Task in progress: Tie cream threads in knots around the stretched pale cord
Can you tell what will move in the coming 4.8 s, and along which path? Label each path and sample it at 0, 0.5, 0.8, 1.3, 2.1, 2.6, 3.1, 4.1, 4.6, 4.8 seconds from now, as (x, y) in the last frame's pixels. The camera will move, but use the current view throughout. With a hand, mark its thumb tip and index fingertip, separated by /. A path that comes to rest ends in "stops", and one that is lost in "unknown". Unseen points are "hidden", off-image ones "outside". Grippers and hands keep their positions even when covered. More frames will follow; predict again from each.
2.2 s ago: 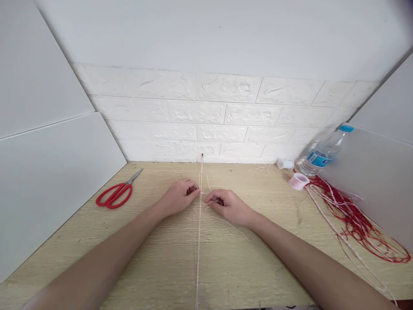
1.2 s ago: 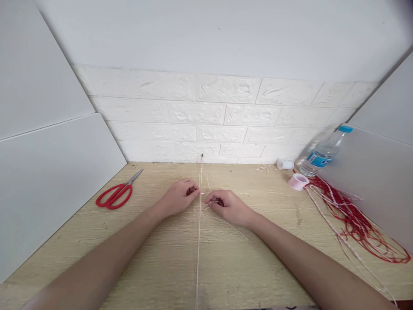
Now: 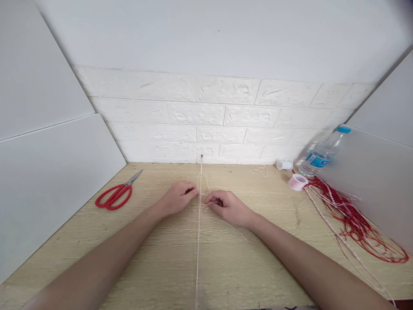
thin cream knotting thread: (205, 194) (203, 193) (203, 193) (203, 194) (203, 195) (203, 194) (203, 192) (203, 187) (203, 184) (203, 181)
left hand: (199, 190)/(194, 199) (195, 192)/(190, 197) (191, 193)/(188, 198) (190, 194)/(186, 199) (190, 189)/(187, 193) (192, 188)/(189, 193) (191, 186)/(188, 192) (184, 181)/(183, 187) (182, 183)/(179, 189) (179, 181)/(177, 186)
right hand: (214, 206)/(206, 207) (213, 206)/(205, 207) (210, 201)/(214, 213) (217, 193)/(210, 196) (216, 203)/(215, 206) (217, 201)/(216, 205) (219, 200)/(218, 202) (224, 191)/(227, 196) (227, 190)/(229, 194) (229, 187)/(230, 192)

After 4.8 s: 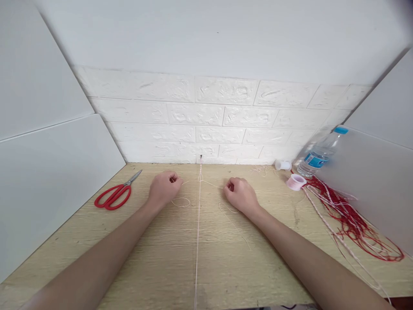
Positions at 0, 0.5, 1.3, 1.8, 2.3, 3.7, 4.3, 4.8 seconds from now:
left hand: (179, 181)/(176, 186) (189, 185)/(193, 180) (198, 181)/(199, 183) (192, 180)/(193, 182) (200, 179)/(201, 180) (195, 177)/(191, 184) (197, 179)/(192, 186) (205, 191)/(199, 197)
right hand: (228, 187)/(230, 192) (218, 187)/(216, 178) (207, 182)/(204, 183) (210, 180)/(210, 182) (203, 179)/(203, 182) (210, 178)/(210, 183) (209, 176)/(209, 176) (202, 179)/(207, 187)

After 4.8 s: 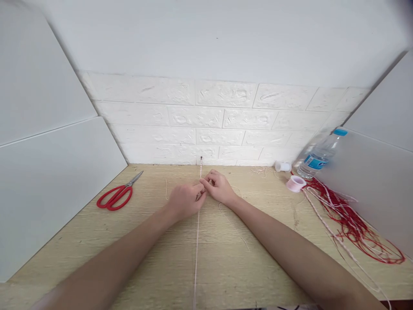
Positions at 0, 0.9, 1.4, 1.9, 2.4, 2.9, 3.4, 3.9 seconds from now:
left hand: (205, 192)/(199, 198) (201, 187)/(205, 187) (198, 183)/(195, 189) (195, 189)/(192, 194) stops
right hand: (202, 180)/(207, 188) (209, 188)/(204, 190) (218, 182)/(214, 184) (221, 189)/(217, 189) (214, 195)/(212, 189) (215, 198)/(217, 201) (221, 198)/(226, 202) (220, 193)/(221, 197)

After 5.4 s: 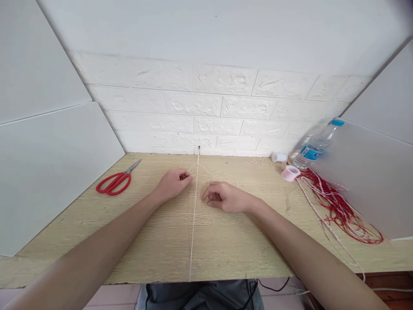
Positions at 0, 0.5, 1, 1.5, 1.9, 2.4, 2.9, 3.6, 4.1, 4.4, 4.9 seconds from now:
thin cream knotting thread: (205, 172) (205, 173) (204, 172) (204, 174) (203, 175) (202, 177) (201, 180) (198, 179) stops
left hand: (193, 177)/(190, 183) (193, 178)/(190, 183) (193, 178)/(191, 183) (192, 174)/(191, 180) (192, 176)/(186, 185) (195, 183)/(194, 181) (199, 184)/(197, 182) (193, 172)/(191, 175) (178, 161)/(175, 164) (177, 160)/(173, 164) (182, 168)/(181, 166)
right hand: (214, 204)/(204, 202) (211, 202)/(211, 203) (215, 182)/(212, 178) (212, 188)/(207, 188) (212, 188)/(207, 188) (211, 189)/(206, 188) (209, 189)/(205, 189) (209, 189)/(204, 188) (211, 187)/(206, 181) (213, 186)/(208, 181) (213, 184)/(208, 183)

